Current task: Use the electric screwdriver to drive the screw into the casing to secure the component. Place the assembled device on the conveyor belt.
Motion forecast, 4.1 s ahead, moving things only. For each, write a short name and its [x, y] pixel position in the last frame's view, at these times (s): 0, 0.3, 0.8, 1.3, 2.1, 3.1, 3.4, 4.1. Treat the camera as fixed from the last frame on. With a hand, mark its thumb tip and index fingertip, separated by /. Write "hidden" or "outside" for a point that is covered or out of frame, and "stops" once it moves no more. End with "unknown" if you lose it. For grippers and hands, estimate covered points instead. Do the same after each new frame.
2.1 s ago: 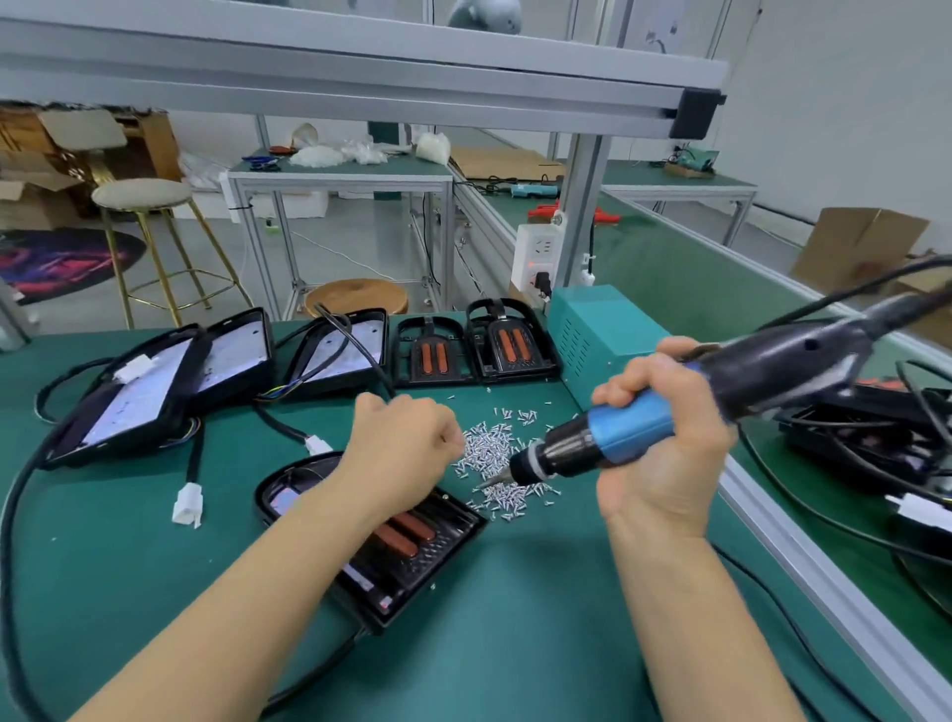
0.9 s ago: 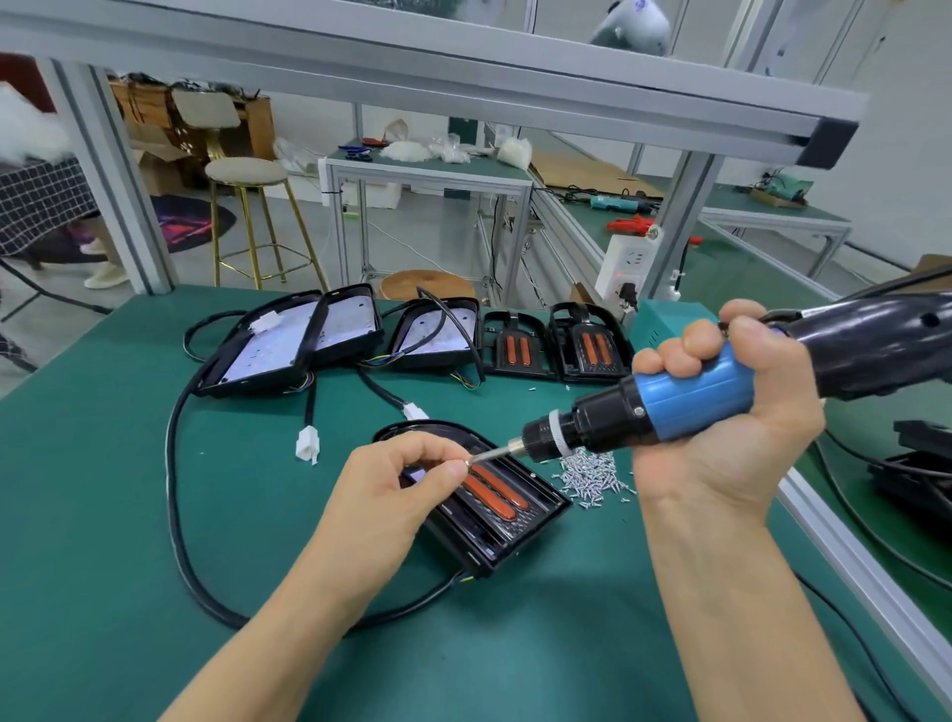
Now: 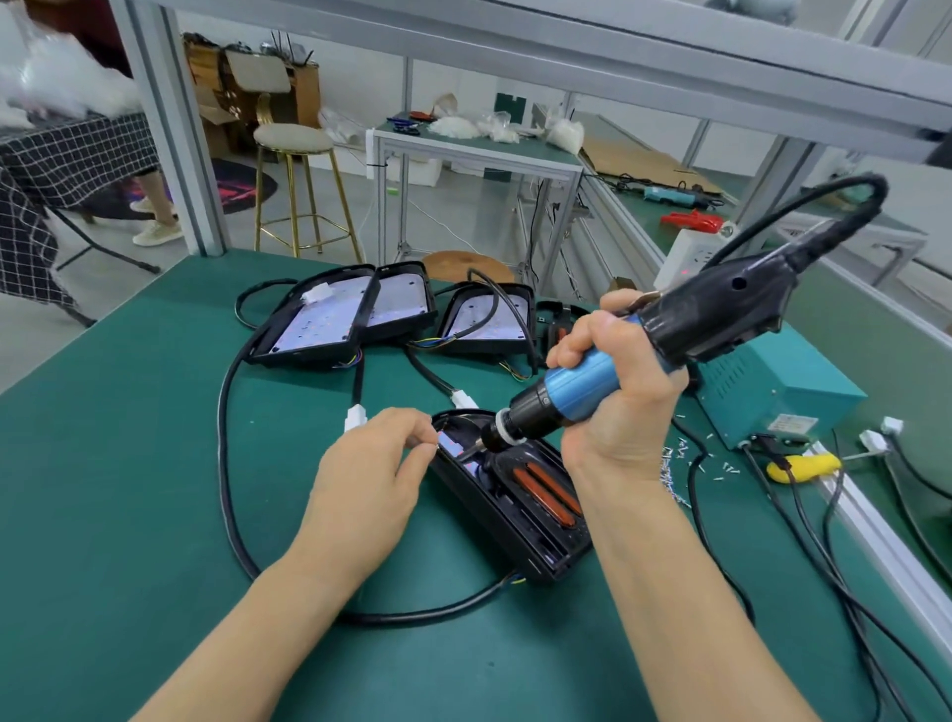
blue and black electric screwdriver: [625, 362] [610, 358] [596, 347] [844, 304] [883, 617] [894, 619] stops
assembled black lamp with orange strips and cable: [513, 491] [510, 494] [509, 499] [528, 493] [523, 488] [523, 488] [509, 488] [539, 406]
left hand: [426, 445]/[439, 450] [425, 446]/[436, 451] [434, 436]/[442, 446] [446, 426]/[457, 434] [377, 444]/[388, 458] [387, 446]/[398, 461] [402, 450]/[408, 463] [506, 478]/[540, 451]
right hand: [579, 323]/[602, 312] [564, 324]/[590, 310] [548, 314]/[571, 306] [770, 256]/[796, 270] [783, 530]/[876, 586] [759, 465]/[811, 467] [512, 461]/[534, 470] [591, 369]/[561, 373]

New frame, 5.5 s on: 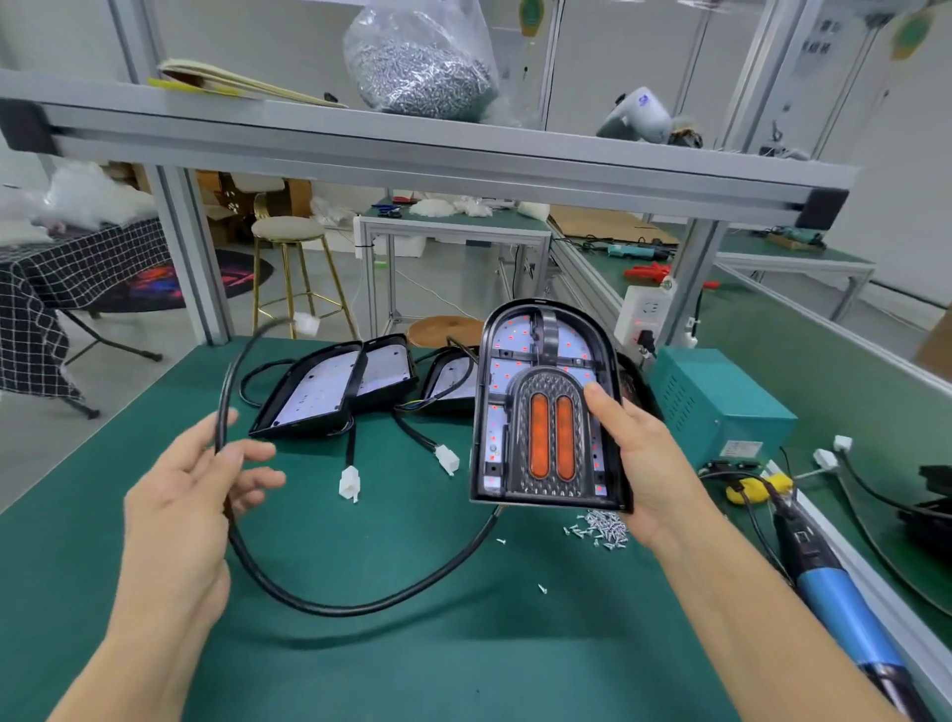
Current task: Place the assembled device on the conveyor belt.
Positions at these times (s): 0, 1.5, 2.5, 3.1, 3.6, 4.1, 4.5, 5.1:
assembled black lamp with orange strips and cable: [547, 409] [596, 416] outside outside outside outside outside outside
left hand: [231, 450]/[238, 408] [505, 376]/[528, 361] [889, 484]/[877, 420] outside outside outside outside [752, 446]/[759, 411]
right hand: [582, 386]/[556, 394] [635, 383]/[612, 408] outside outside outside outside outside [829, 460]/[829, 435]

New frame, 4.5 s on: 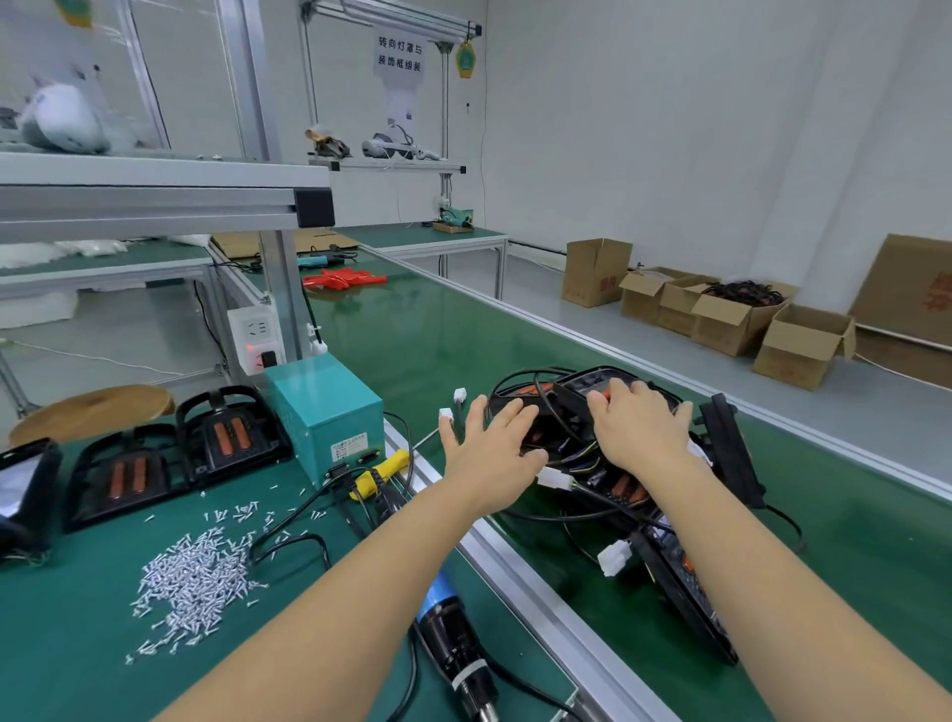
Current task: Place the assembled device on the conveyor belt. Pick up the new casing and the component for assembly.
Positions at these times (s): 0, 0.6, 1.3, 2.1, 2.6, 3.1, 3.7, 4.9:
blue and black electric screwdriver: [439, 601] [439, 601] [439, 601] [439, 601] [439, 601] [391, 579] [439, 549] hidden
assembled black lamp with orange strips and cable: [602, 399] [481, 426] [481, 426] [481, 426] [481, 426] [481, 426] [481, 426] hidden
black cover frame with orange strips: [231, 433] [231, 433] [231, 433] [231, 433] [231, 433] [231, 433] [231, 433] [208, 425]
left hand: [540, 443]/[534, 400] [307, 456]/[317, 416] outside outside outside outside [118, 637]/[154, 620] outside
right hand: [601, 392]/[613, 396] [342, 451]/[362, 419] outside/[0, 652] outside outside [340, 564]/[373, 524] [421, 540]/[435, 532] [218, 468]/[205, 462]

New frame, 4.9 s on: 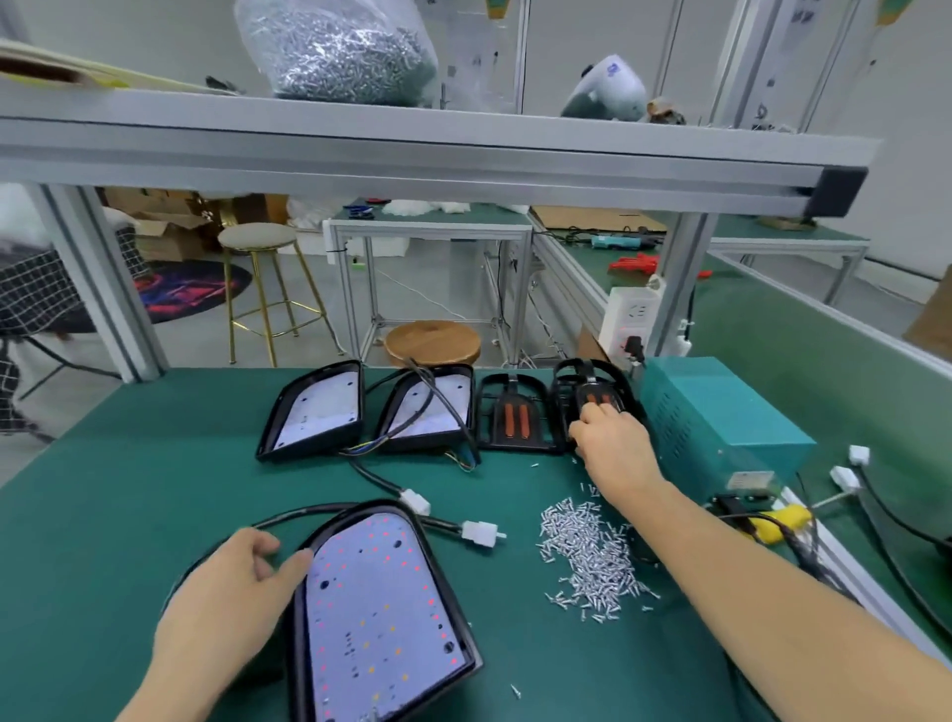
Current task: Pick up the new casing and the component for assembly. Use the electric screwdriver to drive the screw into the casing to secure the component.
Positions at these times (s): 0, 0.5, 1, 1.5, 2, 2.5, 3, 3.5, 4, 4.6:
blue and black electric screwdriver: hidden hidden outside outside outside outside outside outside outside [705, 648]
black casing with white LED board and cable: [379, 613] [385, 622] [390, 630] [373, 651] [389, 646] [392, 646] [342, 712] stops
black cover frame with orange strips: [595, 399] [573, 393] [593, 410] [382, 592] [387, 674] [362, 698] stops
left hand: [302, 548]/[276, 550] [319, 544]/[307, 555] [330, 551]/[340, 560] [328, 507]/[380, 534] [352, 535]/[390, 537] [315, 591]/[329, 533] [514, 632]/[528, 620] [496, 646]/[515, 653] [531, 624]/[530, 631] [408, 616]/[426, 604]
right hand: [588, 441]/[574, 430] [585, 452]/[587, 443] [588, 426]/[592, 426] [431, 654]/[427, 683] outside [657, 601]/[637, 574] outside/[877, 664] [934, 656]/[877, 611] [841, 505]/[816, 464] [684, 405]/[692, 394]

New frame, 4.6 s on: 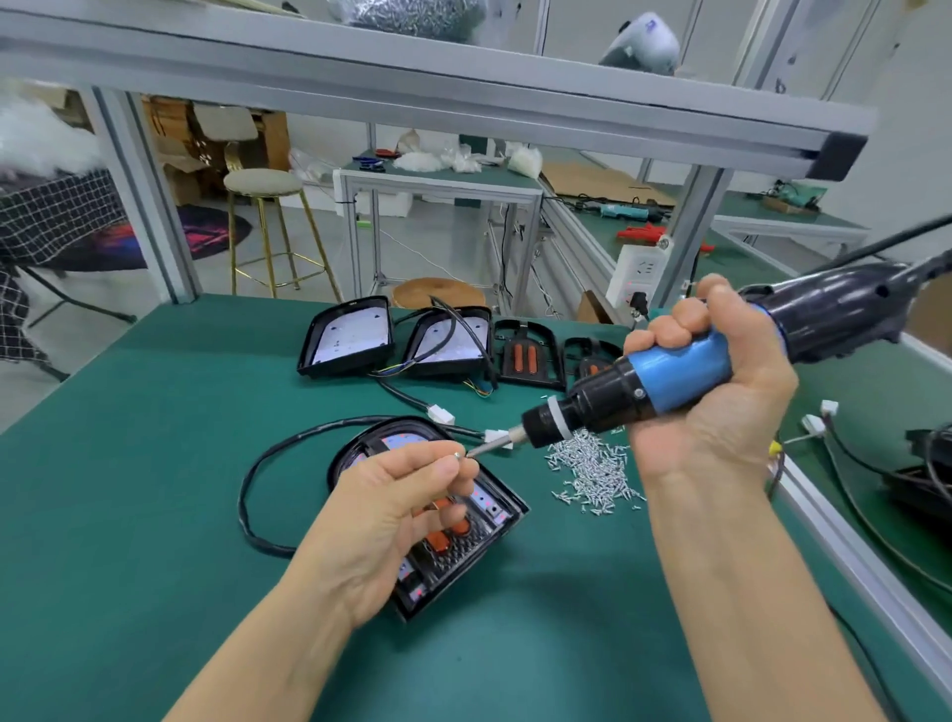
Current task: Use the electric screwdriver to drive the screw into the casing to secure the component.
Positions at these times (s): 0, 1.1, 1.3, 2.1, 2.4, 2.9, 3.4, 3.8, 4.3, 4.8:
blue and black electric screwdriver: [714, 362] [685, 378] [670, 377] [537, 336] [524, 333] [496, 332] [444, 321] [424, 317] [461, 325] [700, 343]
small silver screw: [463, 456] [464, 453] [460, 454] [427, 441] [419, 447] [416, 449] hidden hidden hidden hidden
left hand: [458, 467]/[472, 459] [463, 463]/[469, 452] [457, 464]/[463, 449] [365, 454]/[340, 457] [385, 467]/[382, 460] [387, 468]/[386, 463] [384, 472]/[382, 469] [385, 472]/[381, 469] [383, 471]/[386, 462] [362, 461]/[341, 428]
right hand: [696, 297]/[702, 291] [671, 321]/[685, 311] [658, 326]/[675, 316] [546, 317]/[568, 308] [539, 316]/[559, 306] [518, 317]/[535, 306] [478, 322]/[487, 302] [465, 329]/[481, 321] [493, 325]/[507, 301] [687, 310]/[710, 293]

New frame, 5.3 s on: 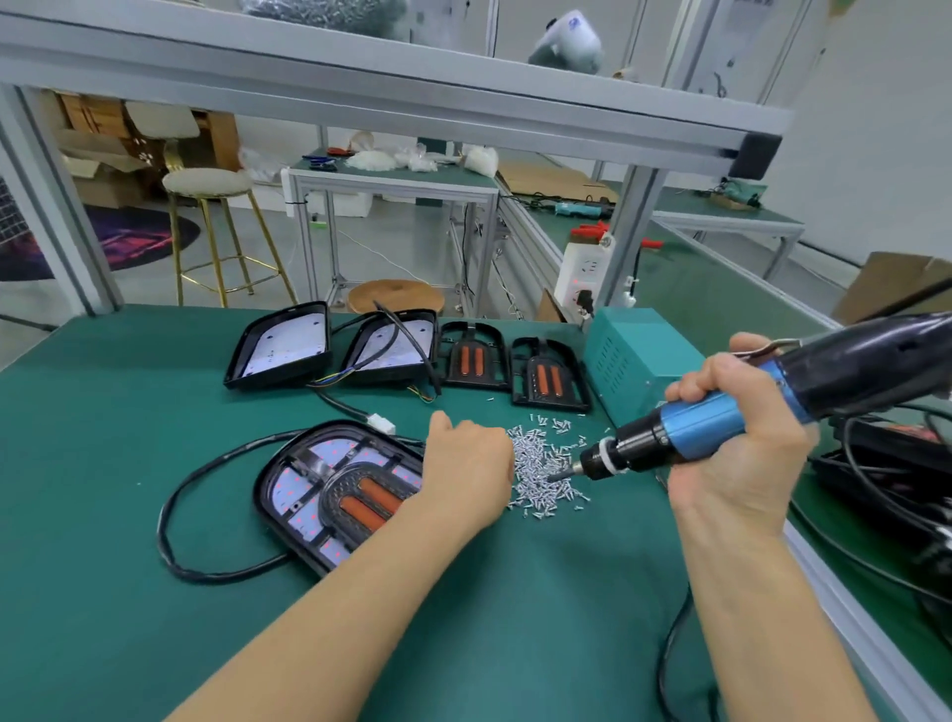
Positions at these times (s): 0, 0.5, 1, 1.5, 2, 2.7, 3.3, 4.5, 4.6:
blue and black electric screwdriver: [744, 409] [749, 421] [761, 418] [676, 386] [651, 386] [628, 391] [554, 393] [715, 412] [708, 413]
small silver screw: hidden hidden hidden [403, 466] [398, 469] [422, 476] hidden hidden hidden
left hand: [491, 461]/[499, 466] [485, 458]/[500, 466] [495, 436]/[511, 425] [395, 473]/[402, 461] [398, 483]/[408, 471] [396, 477]/[404, 484] [438, 461]/[441, 465] [489, 459]/[510, 463] [489, 462]/[511, 465]
right hand: [703, 364]/[732, 352] [707, 373]/[732, 365] [729, 365]/[754, 350] [657, 329]/[672, 307] [623, 330]/[646, 308] [587, 347]/[611, 327] [502, 369]/[519, 349] [652, 377]/[689, 360] [652, 378]/[688, 360]

